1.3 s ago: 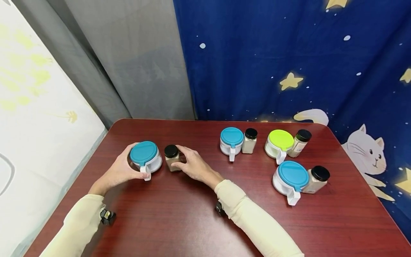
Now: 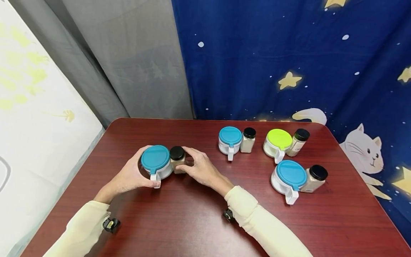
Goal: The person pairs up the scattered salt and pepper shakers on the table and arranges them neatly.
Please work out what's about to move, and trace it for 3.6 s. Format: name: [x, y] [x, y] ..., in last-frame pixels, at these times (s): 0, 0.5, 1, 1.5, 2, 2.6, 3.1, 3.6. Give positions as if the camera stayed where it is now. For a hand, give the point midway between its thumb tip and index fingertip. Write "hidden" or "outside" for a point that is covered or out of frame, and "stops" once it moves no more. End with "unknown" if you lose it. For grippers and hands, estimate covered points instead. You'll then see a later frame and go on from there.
blue-lidded seasoning jar: [157, 163] [165, 169] [175, 175] [187, 180] [201, 185] [217, 183] [226, 181] [232, 181]
black-capped glass pepper shaker: [178, 159] [187, 165] [197, 171] [210, 178] [225, 184] [241, 182] [250, 180] [254, 180]
left hand: [153, 164] [163, 171] [172, 178] [184, 185] [200, 190] [215, 187] [225, 185] [229, 184]
right hand: [173, 158] [183, 163] [191, 170] [204, 178] [220, 184] [236, 182] [244, 180] [248, 179]

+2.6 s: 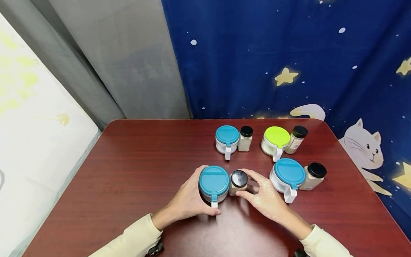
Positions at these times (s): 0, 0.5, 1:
blue-lidded seasoning jar: [214, 184] [223, 181] [229, 181]
black-capped glass pepper shaker: [238, 183] [247, 180] [251, 180]
left hand: [212, 188] [221, 186] [226, 184]
right hand: [233, 182] [241, 180] [246, 179]

